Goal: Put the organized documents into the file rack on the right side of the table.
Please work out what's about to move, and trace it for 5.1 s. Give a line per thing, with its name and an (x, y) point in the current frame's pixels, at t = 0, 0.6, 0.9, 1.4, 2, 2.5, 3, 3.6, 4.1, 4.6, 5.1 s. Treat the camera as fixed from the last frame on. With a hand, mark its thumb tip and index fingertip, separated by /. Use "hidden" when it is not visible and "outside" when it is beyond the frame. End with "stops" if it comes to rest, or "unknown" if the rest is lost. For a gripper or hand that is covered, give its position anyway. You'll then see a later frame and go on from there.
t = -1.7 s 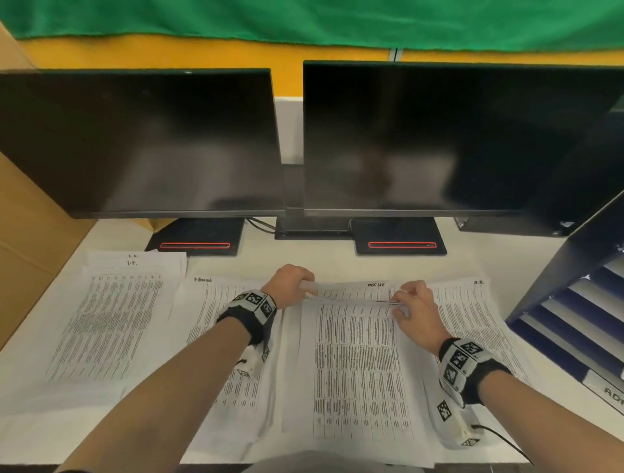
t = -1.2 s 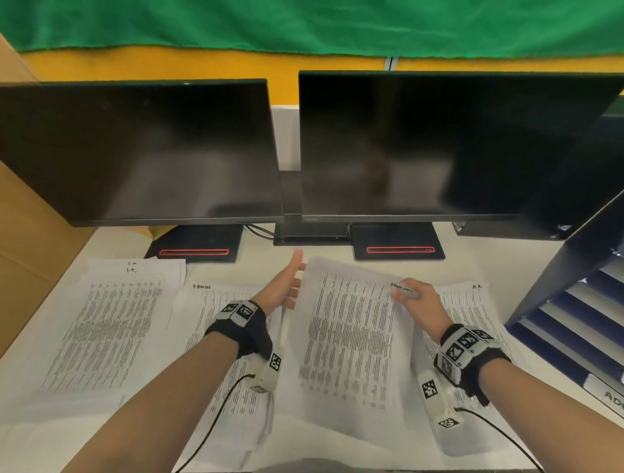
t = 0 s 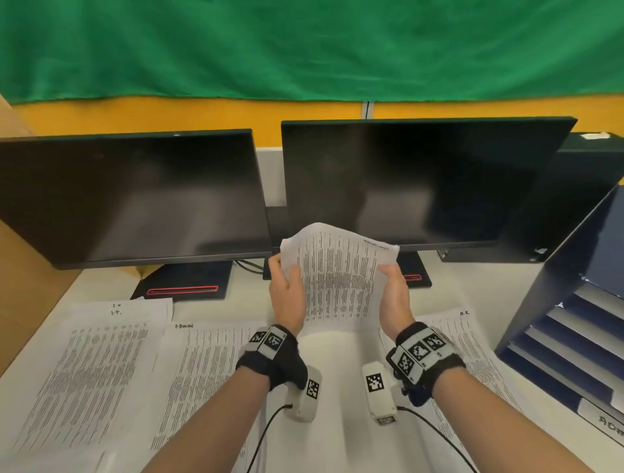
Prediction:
paper stack marked Task List: (339, 279) (340, 277) (449, 299) (577, 456) outside outside hidden hidden hidden hidden hidden
paper stack marked H.R.: (468, 380) (468, 380) (468, 380) (468, 380) (468, 380) (468, 380) (468, 380) (458, 394) (455, 332) (478, 308) (492, 324)
left hand: (295, 265)/(293, 257) (304, 290)/(302, 284) (387, 297)/(396, 288) (501, 407)/(522, 397) (557, 365)/(575, 365) (583, 299)/(603, 313) (419, 327)/(409, 325) (403, 351)/(387, 353) (408, 306)/(402, 299) (412, 296)/(408, 286) (417, 305)/(431, 293)
right hand: (378, 265)/(367, 263) (376, 299)/(371, 281) (478, 335)/(476, 319) outside outside outside outside (494, 383)/(505, 381) (487, 349)/(486, 337) (511, 302)/(502, 297) (526, 335)/(518, 315)

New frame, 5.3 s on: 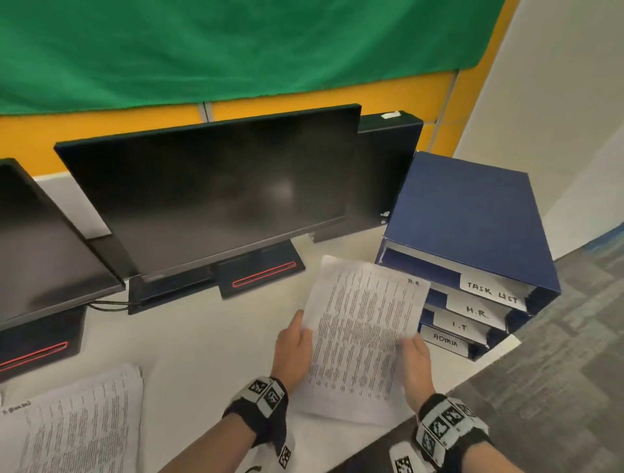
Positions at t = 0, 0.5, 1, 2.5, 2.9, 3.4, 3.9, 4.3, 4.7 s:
paper stack marked H.R.: (361, 336) (445, 341) (442, 308) hidden hidden hidden hidden hidden hidden
paper stack marked Admin: (73, 437) (73, 437) (73, 437) (119, 418) (171, 391) (165, 401) (112, 316) (110, 332) (154, 318)
left hand: (305, 325)/(318, 314) (390, 342)/(389, 336) (383, 316)/(386, 307) (160, 381)/(145, 385) (113, 395)/(91, 410) (161, 377)/(161, 379) (161, 310)/(146, 296) (144, 292)/(139, 284) (176, 294)/(180, 283)
right hand: (402, 338)/(390, 330) (492, 347)/(485, 348) (466, 352)/(437, 357) (233, 365)/(227, 358) (253, 354)/(246, 354) (241, 352)/(261, 345) (225, 295)/(226, 274) (238, 272)/(237, 266) (257, 285)/(255, 268)

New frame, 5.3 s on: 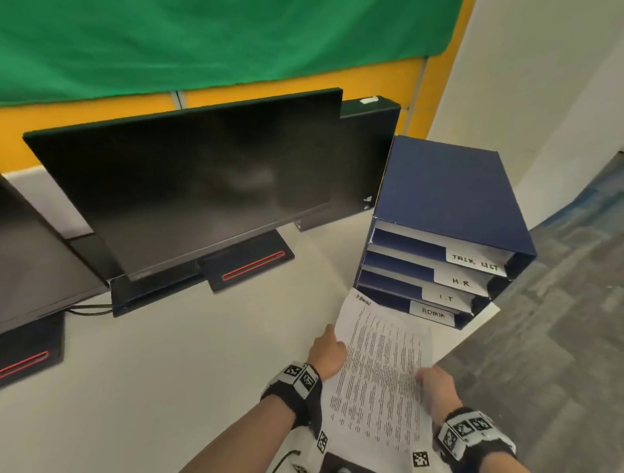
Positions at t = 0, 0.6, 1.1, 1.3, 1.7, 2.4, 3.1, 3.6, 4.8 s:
paper stack marked Admin: (380, 375) (406, 327) (410, 311) hidden hidden hidden hidden hidden hidden
paper stack marked I.T.: outside outside outside outside outside outside (99, 400) (127, 400) (95, 333)
left hand: (340, 341)/(342, 331) (355, 345)/(363, 332) (361, 304)/(359, 306) (332, 309)/(331, 310) (187, 362)/(195, 354) (38, 439)/outside (44, 434)/(11, 463) (95, 401)/(74, 420) (72, 312)/(61, 303)
right hand: (421, 378)/(415, 376) (437, 326)/(432, 329) (405, 331)/(405, 330) (406, 291)/(399, 298) (302, 336)/(302, 333) (180, 371)/(177, 378) (174, 350)/(179, 351) (198, 368)/(194, 352) (173, 266)/(162, 243)

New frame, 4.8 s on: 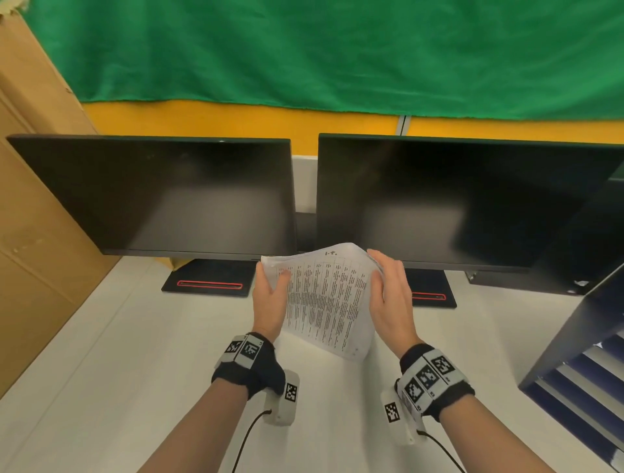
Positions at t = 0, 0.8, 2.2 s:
paper stack marked I.T.: (324, 302) (331, 298) outside
left hand: (286, 270)/(283, 260) (295, 317)/(290, 313) (540, 471)/(553, 462)
right hand: (373, 271)/(372, 248) (362, 328)/(360, 308) outside

